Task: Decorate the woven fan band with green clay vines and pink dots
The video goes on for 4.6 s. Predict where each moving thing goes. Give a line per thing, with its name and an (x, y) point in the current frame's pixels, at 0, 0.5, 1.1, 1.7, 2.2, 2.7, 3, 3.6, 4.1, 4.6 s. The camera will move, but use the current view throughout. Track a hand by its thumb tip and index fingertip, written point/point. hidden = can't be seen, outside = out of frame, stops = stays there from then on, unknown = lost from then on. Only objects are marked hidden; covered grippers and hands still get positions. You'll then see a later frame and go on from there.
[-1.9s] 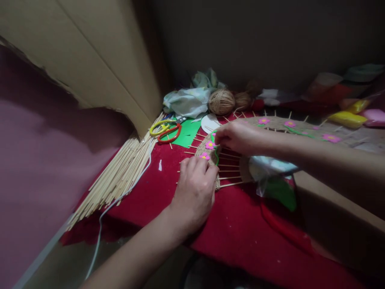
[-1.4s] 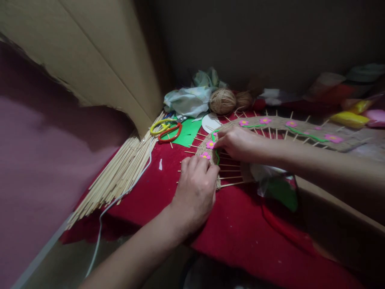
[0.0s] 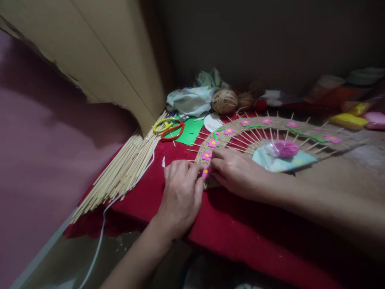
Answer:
left hand: (202, 175)/(205, 173) (208, 180)/(210, 179) (206, 183)/(210, 177) (209, 183)/(212, 177) (215, 186)/(215, 174) (224, 188)/(219, 169) (229, 189)/(220, 168) (234, 188)/(219, 162) stops
right hand: (213, 171)/(213, 173) (215, 170)/(215, 174) (217, 171)/(213, 176) (230, 162)/(223, 169) (222, 177)/(218, 178) (229, 169)/(221, 170) (230, 168)/(217, 164) (229, 163)/(216, 162) (229, 154)/(217, 151) (229, 154)/(217, 153)

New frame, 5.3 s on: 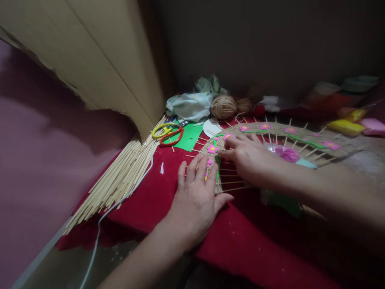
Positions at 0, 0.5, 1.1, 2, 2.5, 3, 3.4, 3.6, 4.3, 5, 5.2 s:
clear bag of pink clay: (285, 154) (285, 154) (285, 154) (287, 151) (288, 149) (345, 160) (348, 177) (335, 179) (327, 181) (323, 191) (329, 198)
left hand: (230, 194)/(216, 165) (214, 193)/(205, 169) (216, 197)/(208, 174) (211, 194)/(214, 180) (255, 140)/(251, 123) (320, 164)/(310, 166) (320, 180)/(320, 190) (311, 174)/(315, 184) (297, 179)/(310, 171) (312, 189)/(318, 195) (324, 199)/(326, 205)
right hand: (231, 158)/(219, 159) (231, 168)/(218, 168) (222, 190)/(216, 186) (271, 166)/(253, 157) (288, 153)/(278, 145) (336, 171)/(325, 151) (324, 183)/(314, 161) (326, 186)/(317, 164) (325, 186)/(308, 164) (312, 195)/(303, 154) (311, 193)/(307, 152)

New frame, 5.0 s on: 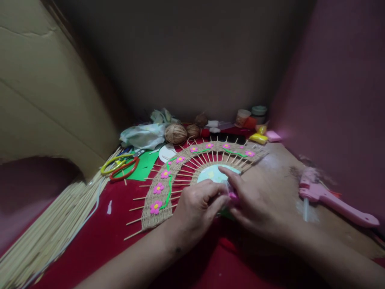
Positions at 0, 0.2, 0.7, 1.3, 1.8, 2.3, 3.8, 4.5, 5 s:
clear bag of pink clay: (232, 196) (233, 202) (234, 204) (239, 187) hidden hidden (241, 182) (255, 181) hidden
small pink clay piece: hidden hidden hidden (217, 181) (233, 203) hidden (219, 186) (218, 182) hidden
left hand: (226, 197)/(230, 201) (232, 203)/(234, 208) (234, 206)/(234, 213) (216, 179)/(215, 186) (237, 209)/(235, 204) (226, 190)/(225, 200) (218, 185)/(217, 189) (220, 182)/(218, 188) (213, 178)/(214, 182)
right hand: (233, 201)/(220, 170) (230, 199)/(219, 169) (230, 203)/(220, 169) (239, 190)/(228, 160) unknown

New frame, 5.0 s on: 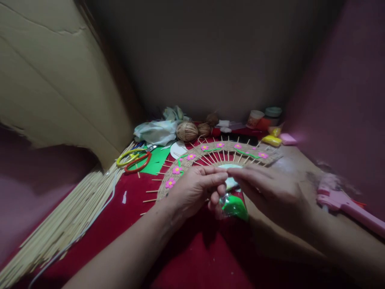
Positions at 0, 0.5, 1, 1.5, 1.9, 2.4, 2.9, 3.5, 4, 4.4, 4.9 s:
left hand: (228, 175)/(229, 180) (204, 152)/(207, 148) (197, 152)/(203, 148) (202, 156)/(205, 149) (195, 147)/(200, 148) (197, 155)/(193, 155) (199, 161)/(199, 159) (182, 173)/(182, 175) (173, 184)/(176, 184) (177, 189)/(180, 192) (174, 192)/(178, 193)
right hand: (239, 180)/(227, 173) (232, 156)/(232, 165) (227, 168)/(225, 167) (229, 166)/(225, 164) (231, 167)/(226, 168) (228, 175)/(234, 171) (231, 169)/(222, 171) (226, 175)/(226, 174) unknown

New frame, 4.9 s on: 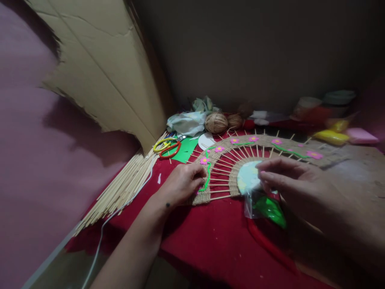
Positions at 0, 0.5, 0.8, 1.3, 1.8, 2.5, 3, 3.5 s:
left hand: (201, 180)/(205, 182) (203, 179)/(204, 183) (202, 176)/(202, 180) (203, 179)/(206, 183) (200, 184)/(209, 187) (205, 189)/(209, 188) (190, 179)/(200, 171) (183, 177)/(190, 172)
right hand: (260, 174)/(259, 171) (259, 175)/(259, 174) (259, 174)/(259, 174) (255, 181)/(256, 181) (254, 180)/(256, 181) (254, 181)/(255, 181) (253, 179)/(255, 177) (209, 163)/(209, 164)

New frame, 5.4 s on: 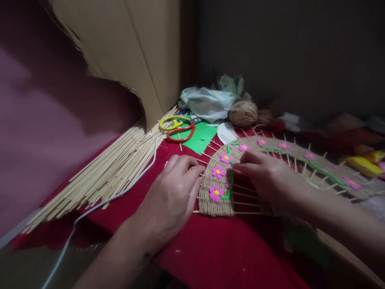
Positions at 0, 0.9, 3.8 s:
left hand: (201, 178)/(208, 172) (199, 171)/(204, 169) outside
right hand: (242, 170)/(234, 177) (334, 183)/(306, 177) (381, 264)/outside

